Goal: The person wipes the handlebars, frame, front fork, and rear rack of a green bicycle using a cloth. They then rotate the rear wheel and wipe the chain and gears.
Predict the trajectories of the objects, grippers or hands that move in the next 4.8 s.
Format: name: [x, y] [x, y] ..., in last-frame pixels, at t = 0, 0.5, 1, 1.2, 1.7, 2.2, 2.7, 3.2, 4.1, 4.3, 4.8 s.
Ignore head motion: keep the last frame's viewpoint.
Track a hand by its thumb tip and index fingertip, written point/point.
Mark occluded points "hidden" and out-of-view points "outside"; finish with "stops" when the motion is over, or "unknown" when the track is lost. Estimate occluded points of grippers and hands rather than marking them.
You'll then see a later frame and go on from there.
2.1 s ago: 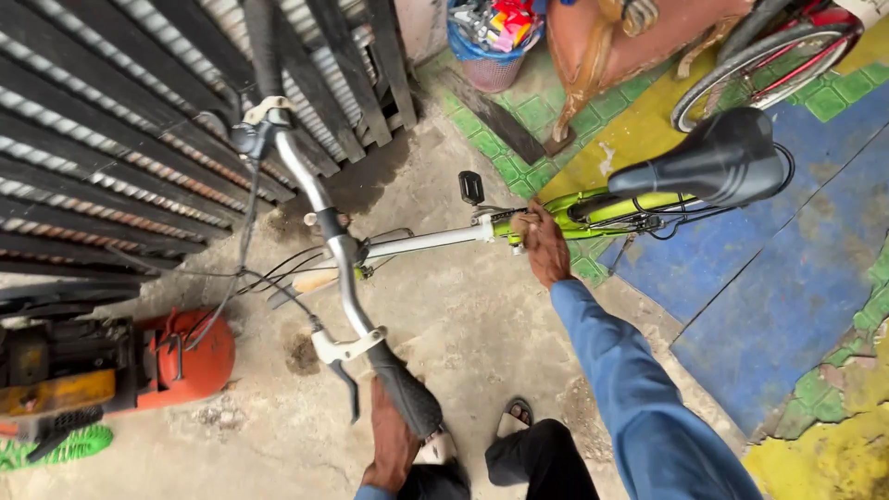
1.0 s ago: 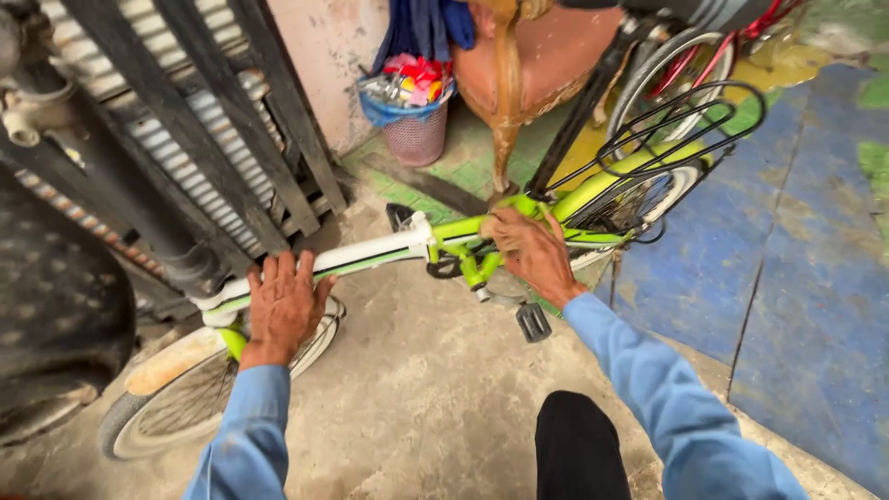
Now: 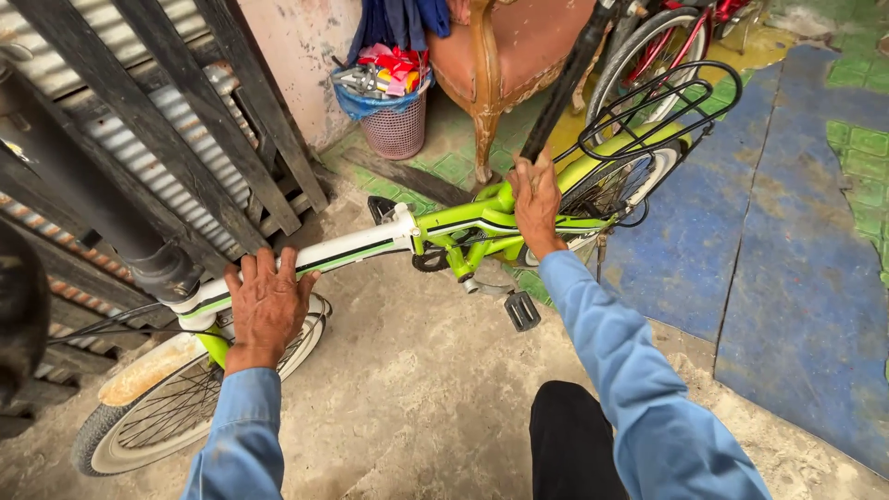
brown cleaning cloth: [525, 172] [561, 234] [502, 217] [526, 244] [550, 236] [482, 289] [481, 395] [501, 341] [528, 360] [521, 364] [524, 284]
left hand: [321, 267]/[296, 250] [337, 279]/[311, 262] [349, 280]/[322, 258] [353, 289]/[324, 264] [356, 293]/[328, 271] [363, 295]/[334, 271] [334, 348]/[297, 325] [342, 364]/[308, 335] [328, 395]/[291, 362] [331, 393]/[295, 357] [351, 388]/[306, 355]
right hand: [517, 157]/[540, 133] [564, 197]/[589, 178] [466, 239]/[501, 200] [513, 232]/[542, 197] [533, 217]/[562, 203] [476, 269]/[510, 232] [507, 337]/[504, 296] [513, 298]/[489, 303] [529, 322]/[514, 325] [510, 347]/[514, 351] [517, 303]/[493, 314]

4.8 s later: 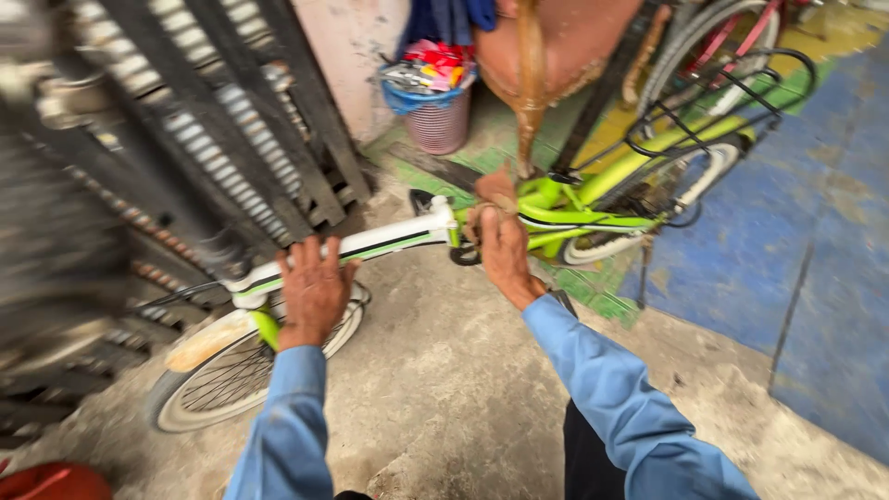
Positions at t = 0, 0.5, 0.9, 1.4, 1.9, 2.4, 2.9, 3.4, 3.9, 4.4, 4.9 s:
brown cleaning cloth: [493, 192] [308, 266] [276, 391] [203, 382] [233, 396] [219, 426] [241, 411] [200, 381] [212, 313] [179, 320] [146, 327]
left hand: [366, 247]/[338, 225] [311, 275]/[265, 221] [221, 387]/[236, 359] [224, 356]/[193, 350] [245, 383]/[224, 371] [218, 419]/[201, 418] [213, 386]/[199, 384] [199, 379]/[208, 368] [224, 308]/[232, 302] [241, 319]/[237, 318] [153, 330]/[137, 317]
right hand: [486, 203]/[471, 216] [302, 267]/[299, 246] [287, 348]/[293, 339] [318, 256]/[342, 255] [316, 260]/[335, 256] [315, 254]/[336, 250] [317, 254]/[339, 252] [315, 255]/[332, 248] [314, 253]/[331, 250] [321, 249]/[343, 250] [319, 252]/[341, 251]

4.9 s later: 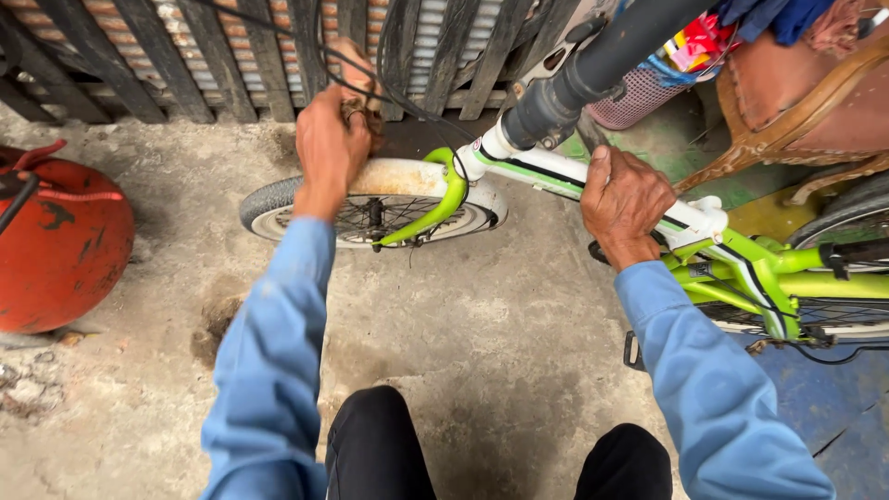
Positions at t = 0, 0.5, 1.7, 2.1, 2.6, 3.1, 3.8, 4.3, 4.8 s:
brown cleaning cloth: [356, 90] [416, 169] [504, 190] [512, 192] [505, 230] [475, 278] [380, 250] [419, 234] [333, 244]
left hand: [363, 99]/[352, 70] [421, 202]/[440, 157] [519, 201]/[515, 163] [511, 214]/[515, 182] [495, 236]/[502, 222] [501, 272]/[506, 268] [392, 230]/[385, 222] [426, 211]/[443, 203] [285, 215]/[300, 195]
right hand: [601, 149]/[601, 162] [600, 153]/[600, 163] [618, 153]/[616, 166] [620, 151]/[618, 168] [627, 154]/[620, 171] [625, 158]/[622, 175] [627, 158]/[616, 173] [628, 158]/[619, 178] [629, 160]/[623, 181]

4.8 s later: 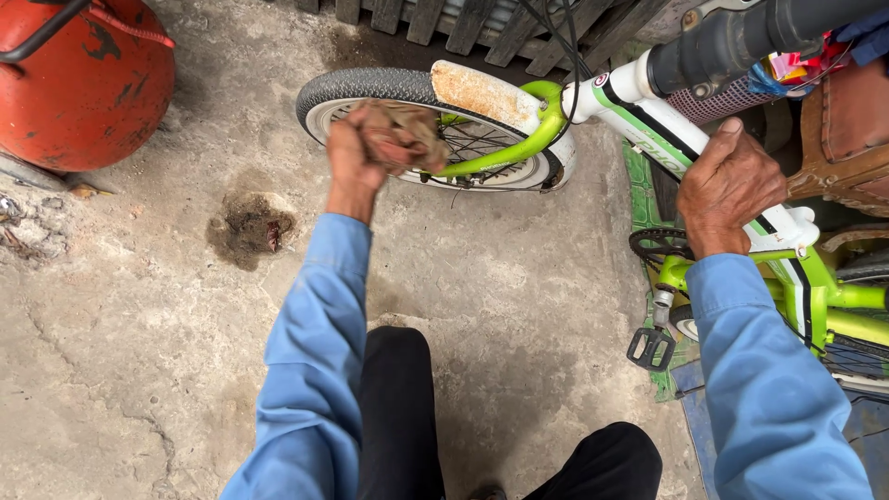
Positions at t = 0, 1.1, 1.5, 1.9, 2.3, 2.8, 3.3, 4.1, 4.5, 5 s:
brown cleaning cloth: [403, 136] [436, 154] [548, 210] [640, 243] outside outside outside outside [861, 390] [836, 349]
left hand: [366, 87]/[382, 73] [433, 124]/[447, 119] [565, 204]/[563, 188] [698, 173]/[700, 175] outside [822, 221]/[842, 152] [787, 214]/[784, 154] [763, 213]/[764, 158] [752, 209]/[750, 157] [738, 202]/[738, 152]
right hand: [733, 125]/[710, 151] [737, 131]/[713, 157] [723, 119]/[725, 113] [623, 258]/[648, 205] outside outside outside [869, 363]/outside outside [873, 337]/outside

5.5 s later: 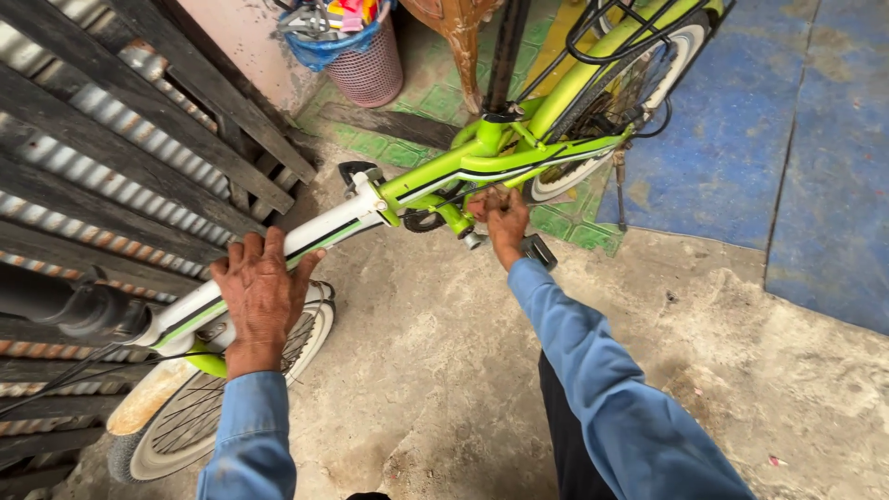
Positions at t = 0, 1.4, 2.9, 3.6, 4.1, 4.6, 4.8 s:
brown cleaning cloth: [488, 203] [456, 221] [435, 225] [504, 215] [489, 210] [589, 145] [589, 142]
right hand: [485, 166]/[497, 177] [450, 219]/[445, 198] [449, 194]/[441, 186] [532, 189]/[502, 170] [484, 179]/[484, 179] [582, 133]/[601, 121] [586, 122]/[619, 113]

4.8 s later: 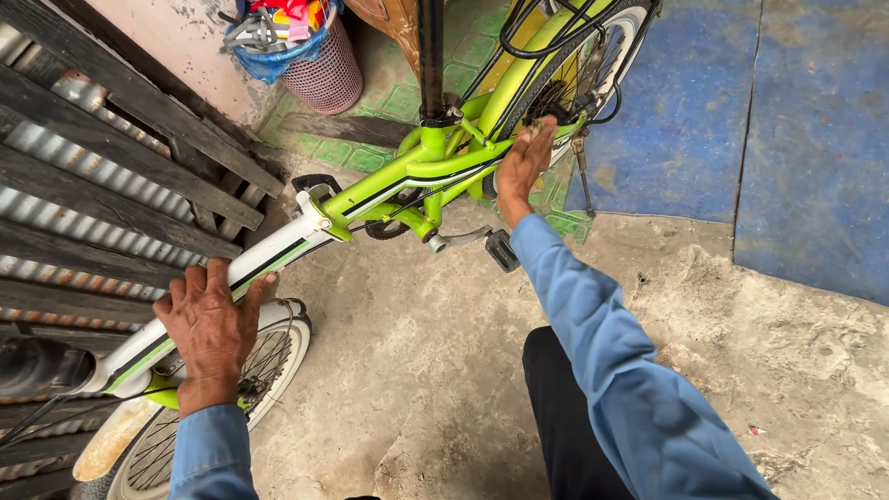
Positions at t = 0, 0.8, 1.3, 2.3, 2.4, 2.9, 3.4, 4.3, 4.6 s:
brown cleaning cloth: [535, 137] [568, 131] [553, 136] [521, 107] [512, 100] [489, 113] [560, 121] [475, 198] [494, 204]
right hand: [529, 118]/[562, 105] [580, 89]/[561, 108] [571, 103]/[577, 80] [509, 107]/[523, 64] [503, 121]/[492, 83] [491, 130]/[474, 113] [549, 107]/[579, 65] [482, 159]/[472, 159] [508, 170]/[489, 167]

